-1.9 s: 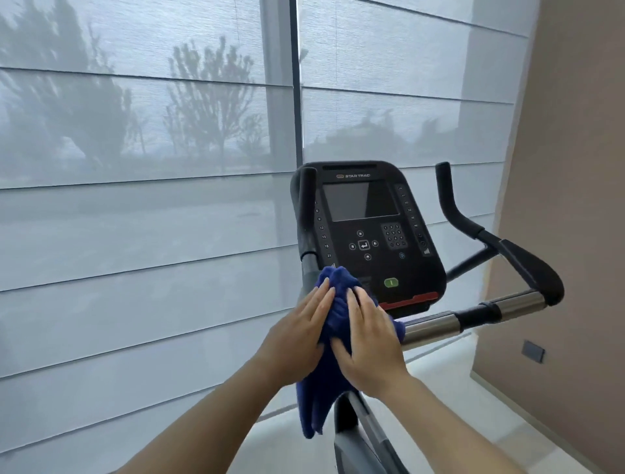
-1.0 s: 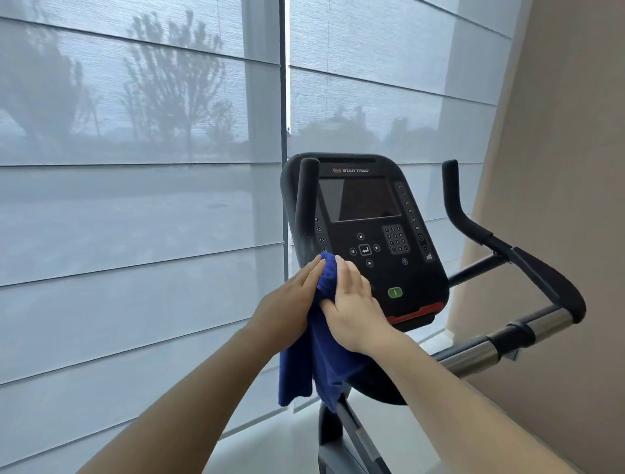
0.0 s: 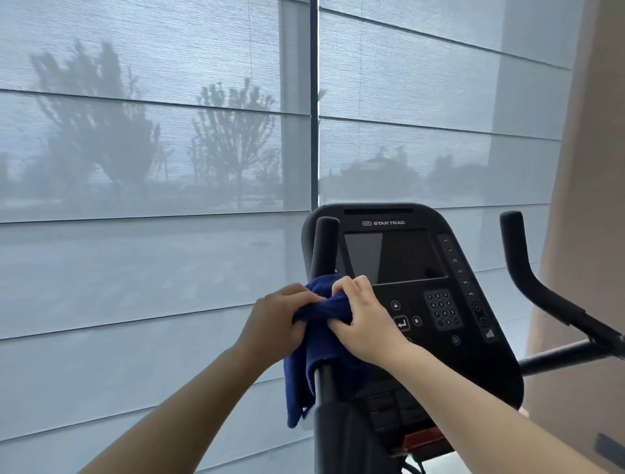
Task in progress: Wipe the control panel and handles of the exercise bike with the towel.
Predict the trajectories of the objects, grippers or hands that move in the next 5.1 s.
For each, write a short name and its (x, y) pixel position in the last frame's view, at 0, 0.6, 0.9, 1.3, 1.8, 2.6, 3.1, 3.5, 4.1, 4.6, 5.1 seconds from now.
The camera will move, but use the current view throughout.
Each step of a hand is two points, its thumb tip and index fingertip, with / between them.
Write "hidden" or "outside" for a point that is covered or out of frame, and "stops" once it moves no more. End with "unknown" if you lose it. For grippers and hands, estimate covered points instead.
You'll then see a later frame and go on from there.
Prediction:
blue towel: (320, 337) (326, 345) (309, 383) outside (280, 410) (308, 291) (288, 320) (278, 319) (278, 326) (296, 341) (284, 330)
left hand: (299, 319)/(327, 303) (312, 324)/(335, 297) (296, 352)/(329, 339) (289, 405)/(325, 367) (294, 356)/(324, 336) (303, 263)/(314, 227) (295, 293)/(298, 255) (288, 279)/(298, 247) (286, 287)/(296, 254) (316, 258)/(315, 223) (321, 265)/(317, 235)
right hand: (329, 316)/(330, 301) (347, 331)/(334, 298) (341, 357)/(324, 323) (323, 415)/(325, 362) (329, 354)/(326, 341) (317, 250)/(327, 222) (311, 283)/(322, 259) (307, 279)/(307, 270) (292, 274)/(326, 250) (323, 296)/(342, 259) (296, 270)/(332, 247)

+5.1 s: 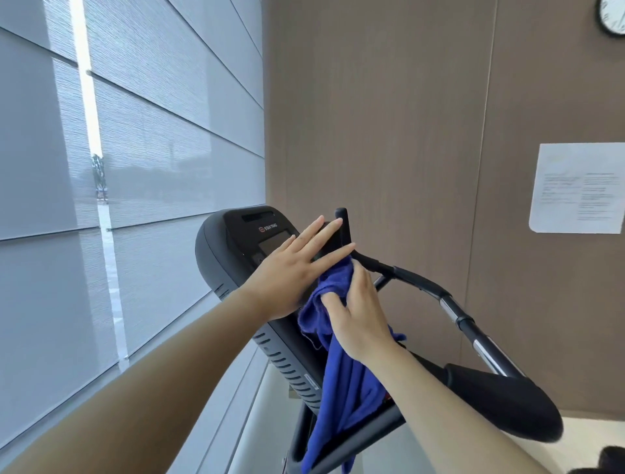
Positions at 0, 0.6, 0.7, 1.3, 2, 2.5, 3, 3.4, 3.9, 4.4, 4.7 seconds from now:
blue towel: (340, 366) (342, 373) (343, 373) (356, 399) (383, 427) (397, 441) (488, 451) (508, 435) (516, 448) outside (535, 447)
left hand: (304, 281)/(352, 242) (323, 267)/(350, 245) (325, 270)/(350, 245) (355, 325)/(350, 282) (373, 339)/(354, 286) (410, 377)/(397, 320) (505, 396)/(451, 313) (493, 386)/(479, 349) (462, 379)/(468, 346) (526, 373)/(531, 372) (450, 381)/(467, 376)
right hand: (323, 290)/(341, 253) (318, 281)/(351, 255) (319, 285)/(344, 267) (338, 343)/(353, 292) (393, 385)/(411, 339) (391, 362)/(400, 329) (463, 333)/(458, 315) (483, 341)/(463, 330) (505, 378)/(511, 374) (562, 402)/(562, 387) (535, 398)/(517, 376)

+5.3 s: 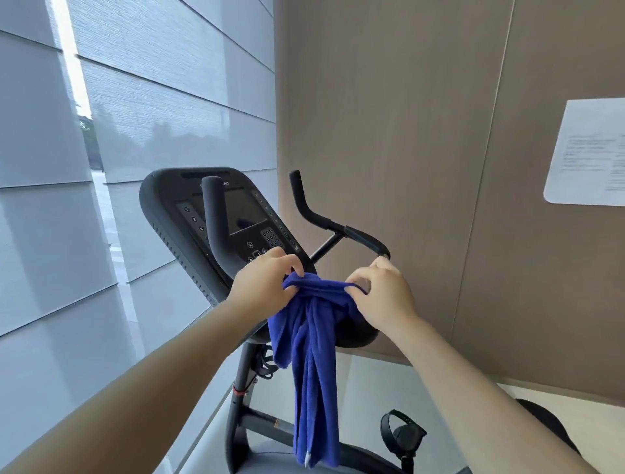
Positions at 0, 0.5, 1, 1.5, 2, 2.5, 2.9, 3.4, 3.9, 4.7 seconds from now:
blue towel: (314, 342) (316, 329) (319, 355) (307, 360) (276, 352) (301, 420) outside outside (328, 351) (333, 353)
left hand: (294, 284)/(302, 275) (291, 262)/(310, 253) (314, 299)/(313, 297) (301, 289)/(303, 288) (276, 266)/(275, 270) (282, 283)/(284, 293) (328, 377)/(337, 393) (325, 355)/(330, 354) (307, 295)/(321, 292) (329, 347)/(329, 302)
right hand: (348, 284)/(346, 283) (324, 282)/(329, 258) (327, 295)/(324, 298) (322, 309)/(322, 295) (321, 278)/(320, 277) (338, 309)/(318, 299) (398, 387)/(393, 386) (391, 375)/(386, 371) (338, 295)/(346, 283) (326, 348)/(328, 300)

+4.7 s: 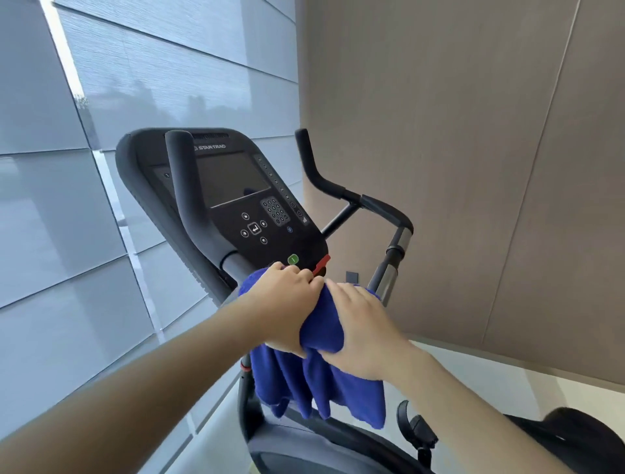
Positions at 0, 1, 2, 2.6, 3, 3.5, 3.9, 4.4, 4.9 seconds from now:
blue towel: (317, 352) (338, 379) (286, 360) (216, 318) (205, 306) (224, 325) (243, 354) (338, 408) outside
left hand: (313, 344)/(319, 288) (359, 342)/(346, 301) (303, 332)/(319, 286) (232, 258)/(229, 211) (206, 249)/(215, 214) (230, 286)/(236, 242) (234, 288)/(253, 272) (308, 326)/(332, 321) (512, 465)/(535, 452)
right hand: (309, 345)/(317, 285) (360, 329)/(346, 294) (293, 333)/(315, 279) (221, 248)/(226, 208) (200, 243)/(213, 237) (231, 271)/(230, 264) (265, 292)/(250, 293) (352, 354)/(335, 334) outside

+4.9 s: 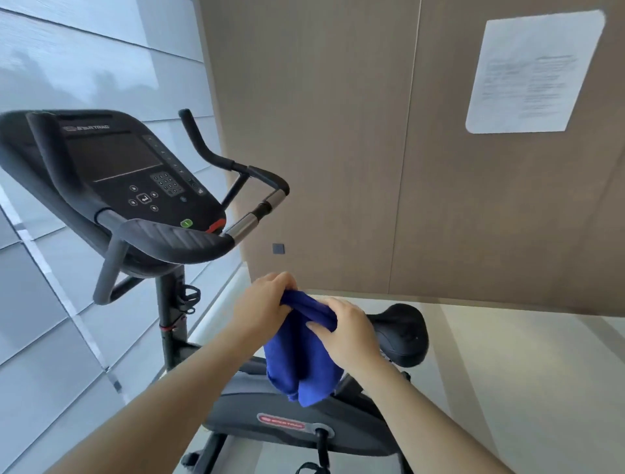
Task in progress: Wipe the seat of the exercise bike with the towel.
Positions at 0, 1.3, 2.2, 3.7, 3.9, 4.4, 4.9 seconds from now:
blue towel: (301, 352) (480, 329) (477, 276) (364, 314) (362, 318) (388, 314) (383, 317)
left hand: (279, 302)/(291, 293) (477, 325)/(470, 312) (467, 265)/(474, 255) (365, 326)/(349, 308) (359, 325)/(346, 308) (393, 312)/(374, 308) (382, 310)/(363, 308)
right hand: (310, 321)/(311, 305) (497, 329)/(477, 307) (468, 278)/(467, 267) (364, 319)/(352, 316) (360, 316)/(350, 316) (386, 311)/(379, 312) (379, 318)/(366, 310)

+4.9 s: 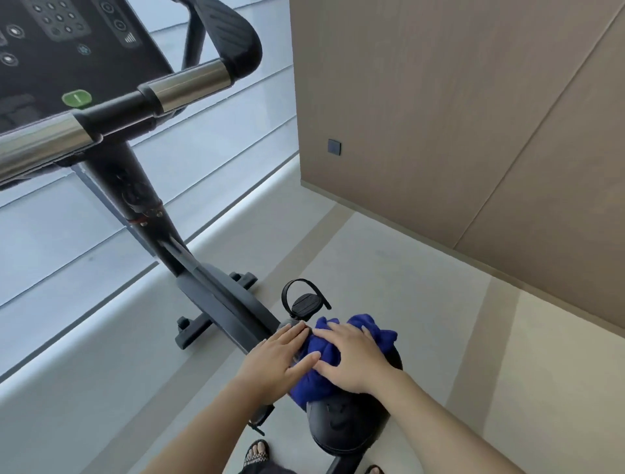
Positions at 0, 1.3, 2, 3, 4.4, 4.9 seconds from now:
blue towel: (325, 357) (313, 355) (372, 370) (371, 375) (342, 401) (354, 406)
left hand: (318, 354)/(309, 322) (307, 337)/(322, 315) (377, 375)/(380, 319) (356, 356)/(370, 338) (362, 356)/(381, 333) (374, 345)/(377, 328)
right hand: (313, 358)/(314, 325) (320, 323)/(328, 323) (368, 358)/(382, 338) (374, 360)/(387, 343) (379, 352)/(399, 345) (387, 343)/(389, 340)

